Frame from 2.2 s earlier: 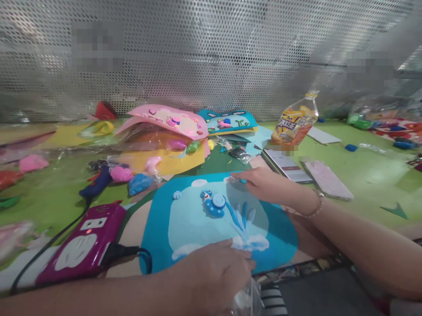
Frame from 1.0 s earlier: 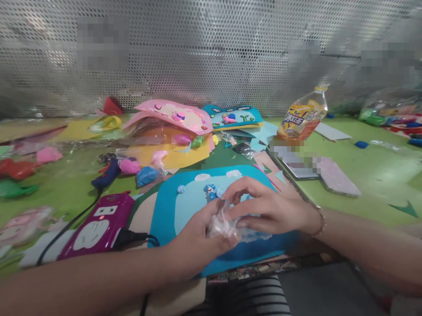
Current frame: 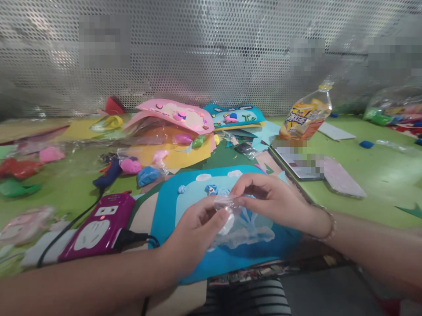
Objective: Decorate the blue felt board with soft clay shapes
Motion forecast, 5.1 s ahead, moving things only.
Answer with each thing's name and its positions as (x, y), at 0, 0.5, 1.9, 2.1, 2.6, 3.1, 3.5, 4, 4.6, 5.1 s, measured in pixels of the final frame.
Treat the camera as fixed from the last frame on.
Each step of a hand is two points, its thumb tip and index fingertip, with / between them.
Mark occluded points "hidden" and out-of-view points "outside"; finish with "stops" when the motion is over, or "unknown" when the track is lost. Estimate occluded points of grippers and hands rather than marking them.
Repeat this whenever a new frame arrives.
clear bag of white clay: (225, 219) (223, 220) (228, 240) (228, 242) (227, 242) (235, 251) (251, 207) (224, 145) stops
left hand: (237, 207)/(236, 210) (224, 194)/(222, 212) (232, 218)/(220, 238) (230, 218)/(218, 240) (226, 218)/(218, 243) (233, 235)/(232, 256) (239, 261)/(252, 242) outside/(263, 257) (260, 304)/(253, 233) (255, 292)/(250, 232)
right hand: (235, 199)/(236, 199) (232, 201)/(234, 197) (237, 223)/(243, 235) (236, 224)/(244, 235) (240, 230)/(260, 240) (241, 256)/(256, 258) (261, 184)/(278, 199) (245, 162)/(242, 162) (254, 205)/(243, 209) (252, 216)/(246, 215)

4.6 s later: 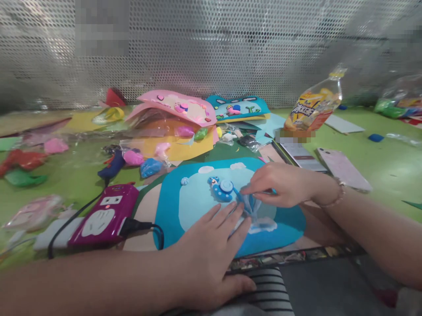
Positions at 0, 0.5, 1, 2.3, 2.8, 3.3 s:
left hand: (261, 290)/(255, 224) (256, 279)/(252, 223) (256, 278)/(252, 222) (254, 271)/(249, 218) (189, 193)/(191, 190) (169, 170)/(165, 165)
right hand: (256, 197)/(245, 201) (255, 207)/(248, 207) (253, 207)/(246, 206) (247, 191)/(232, 192) (244, 186)/(232, 187) (242, 186)/(235, 191)

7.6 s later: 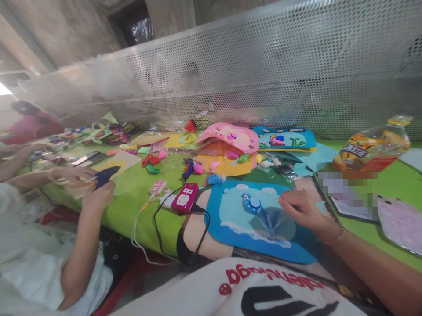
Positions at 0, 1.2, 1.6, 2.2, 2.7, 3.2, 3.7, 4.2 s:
right hand: (278, 200)/(297, 211) (278, 196)/(294, 209) (280, 194)/(298, 205) (278, 196)/(292, 207) (274, 199)/(288, 210) (272, 199)/(286, 209) (272, 195)/(287, 205) (270, 199)/(284, 208)

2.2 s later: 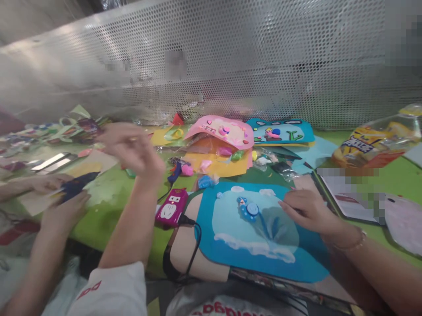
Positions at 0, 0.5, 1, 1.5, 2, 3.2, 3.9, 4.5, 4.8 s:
clear bag of black clay: (281, 167) (281, 167) (281, 167) (281, 167) (281, 167) (281, 167) (281, 167) (281, 168) (255, 179)
right hand: (280, 205)/(297, 219) (275, 209)/(292, 221) (272, 208)/(289, 219) (273, 203)/(290, 214) (270, 208)/(287, 218) (262, 257)/(261, 261) (293, 179)/(283, 170) (293, 173)/(289, 174) (269, 182)/(266, 182)

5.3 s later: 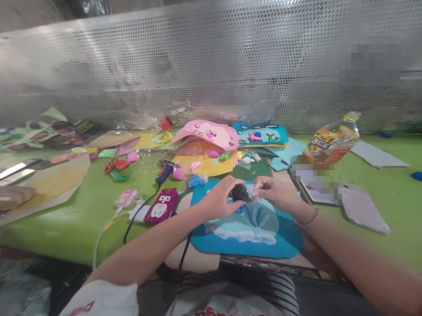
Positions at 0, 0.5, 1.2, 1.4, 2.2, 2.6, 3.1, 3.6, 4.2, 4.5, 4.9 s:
clear bag of black clay: (241, 191) (235, 186) (232, 184) (232, 183) (225, 176) (223, 175) (226, 178) (229, 179) stops
left hand: (244, 203)/(246, 185) (241, 193)/(239, 182) (238, 191)/(237, 180) (237, 190)/(236, 179) (227, 183)/(230, 174) (226, 180)/(228, 173) (229, 184)/(232, 177) (230, 184)/(234, 179) (234, 189)/(235, 181) (233, 188)/(233, 182) (230, 186)/(231, 181)
right hand: (253, 192)/(258, 193) (252, 185)/(250, 183) (248, 189)/(254, 185) (247, 188)/(249, 184) (245, 191)/(242, 184) (247, 191)/(241, 177) (245, 190)/(241, 179) (244, 190)/(241, 179) (246, 187)/(248, 184) (244, 187)/(245, 180) (247, 187)/(250, 181)

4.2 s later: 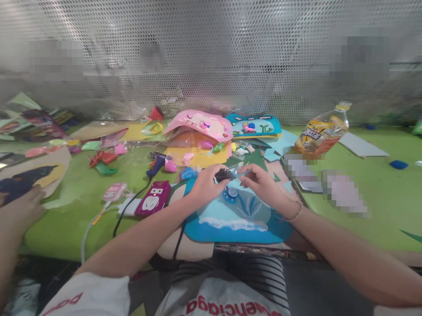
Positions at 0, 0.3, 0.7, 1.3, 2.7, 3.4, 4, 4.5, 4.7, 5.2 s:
clear bag of black clay: (225, 175) (223, 174) (224, 173) (228, 182) (232, 187) (236, 201) (233, 196) (231, 187) (230, 185) (238, 170)
left hand: (228, 180)/(228, 172) (227, 179)/(227, 173) (224, 178)/(224, 172) (235, 186)/(229, 190) (233, 181)/(234, 185) (242, 193)/(240, 201) (238, 185)/(238, 193) (231, 176)/(231, 183) (230, 173)/(229, 181) (231, 178)/(230, 169)
right hand: (239, 178)/(241, 175) (238, 178)/(238, 171) (240, 178)/(243, 172) (232, 189)/(239, 186) (242, 186)/(237, 182) (243, 190)/(243, 196) (242, 190)/(243, 194) (259, 164)/(256, 164) (253, 166)/(249, 163) (249, 167)/(250, 175)

